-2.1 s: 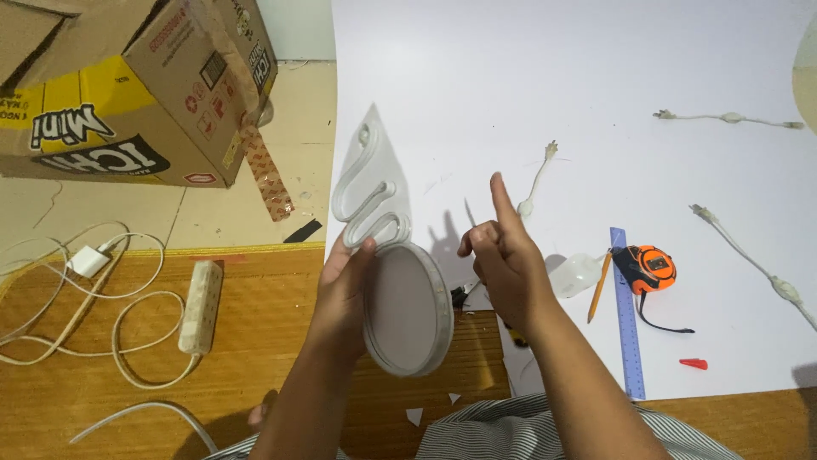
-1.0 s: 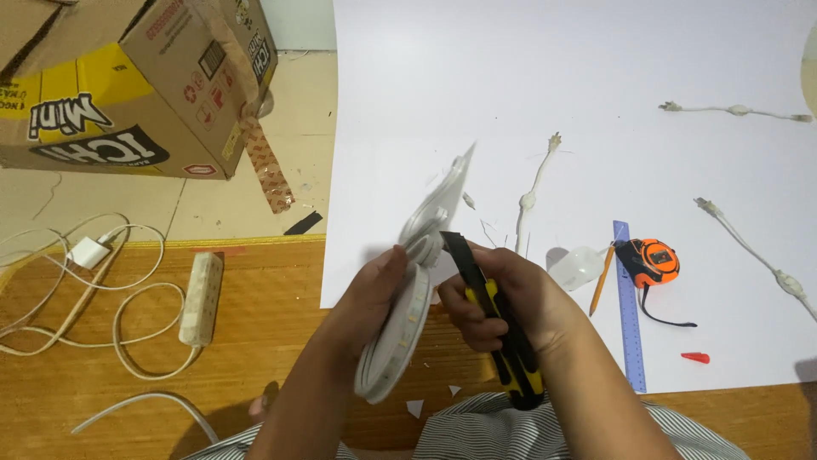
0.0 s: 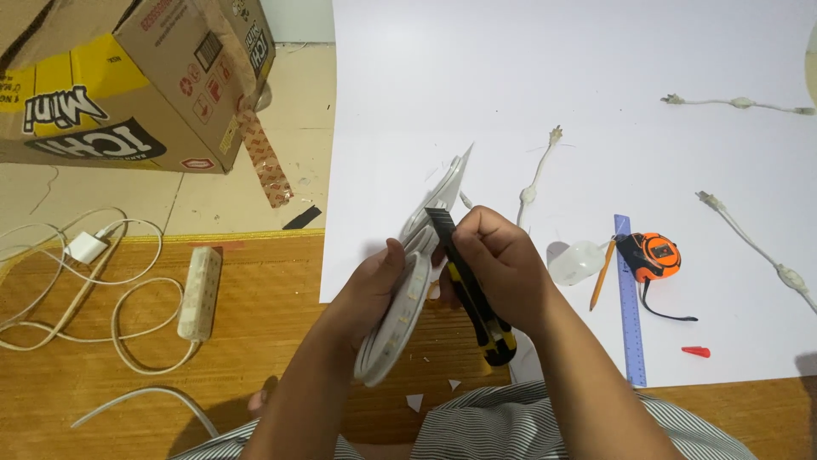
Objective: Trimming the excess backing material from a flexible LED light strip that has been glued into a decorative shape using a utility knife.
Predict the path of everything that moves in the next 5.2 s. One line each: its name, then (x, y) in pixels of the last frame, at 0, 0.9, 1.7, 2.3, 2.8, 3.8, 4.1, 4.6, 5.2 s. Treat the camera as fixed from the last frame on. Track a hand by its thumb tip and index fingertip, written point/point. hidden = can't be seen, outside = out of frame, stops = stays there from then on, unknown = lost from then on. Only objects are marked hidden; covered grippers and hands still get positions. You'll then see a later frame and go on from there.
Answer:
shaped LED strip on white backing: (415, 256) (409, 264) (412, 268) (411, 267) (412, 265) (398, 240) (383, 229) (387, 247) (398, 257)
black and yellow utility knife: (467, 284) (475, 291) (482, 299) (474, 303) (473, 308) (492, 297) (497, 254) (467, 289) (454, 277)
left hand: (390, 227)/(426, 273) (390, 221)/(421, 277) (397, 223)/(417, 282) (392, 229)/(413, 286) (392, 237)/(425, 287) (414, 250)/(362, 205) (399, 239)/(363, 215) (367, 223)/(396, 226) (384, 222)/(402, 234)
right hand: (457, 226)/(454, 258) (457, 237)/(455, 264) (456, 249)/(460, 274) (456, 252)/(452, 274) (453, 262)/(444, 280) (494, 243)/(505, 234) (506, 216)/(518, 202) (449, 255)/(426, 231) (436, 273)/(433, 199)

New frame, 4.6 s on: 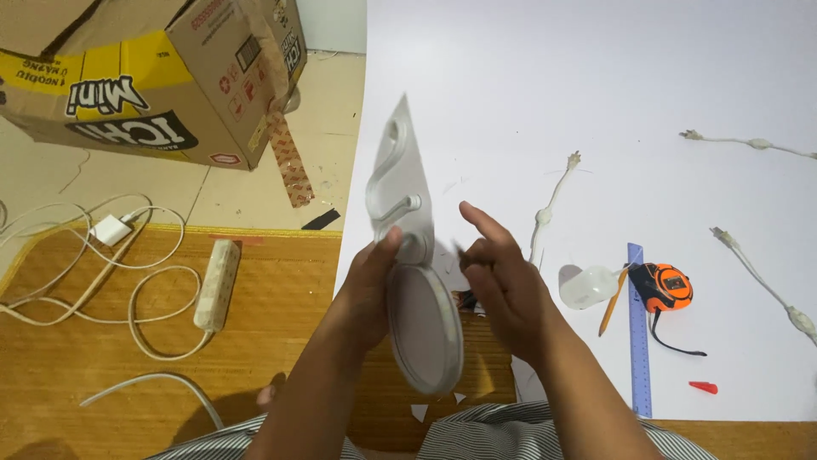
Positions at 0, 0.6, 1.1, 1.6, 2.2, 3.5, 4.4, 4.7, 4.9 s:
shaped LED strip on white backing: (411, 253) (419, 264) (426, 266) (428, 266) (438, 264) stops
black and yellow utility knife: (492, 300) (478, 288) (472, 283) (468, 287) hidden hidden (483, 282) stops
left hand: (396, 228)/(418, 233) (412, 229)/(423, 241) (429, 235)/(430, 244) (439, 241)/(435, 245) (446, 232)/(428, 243) (441, 223)/(442, 251) (450, 233)/(431, 245) stops
right hand: (476, 266)/(454, 240) (461, 283)/(463, 210) (462, 283)/(460, 213) (465, 285)/(451, 215) (493, 281)/(462, 228) (492, 278)/(469, 216) (493, 283)/(457, 234) (494, 283)/(455, 255) (493, 282)/(453, 263)

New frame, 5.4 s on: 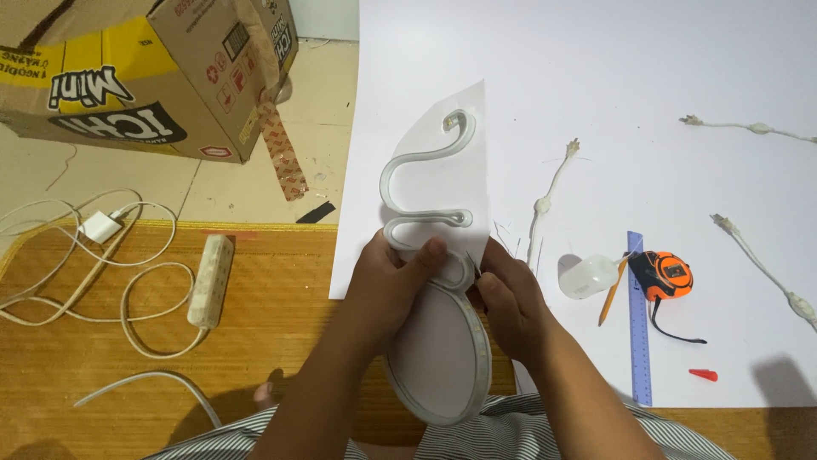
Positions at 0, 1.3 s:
left hand: (450, 228)/(429, 240) (442, 244)/(449, 245)
right hand: (485, 273)/(449, 266) (480, 266)/(464, 215)

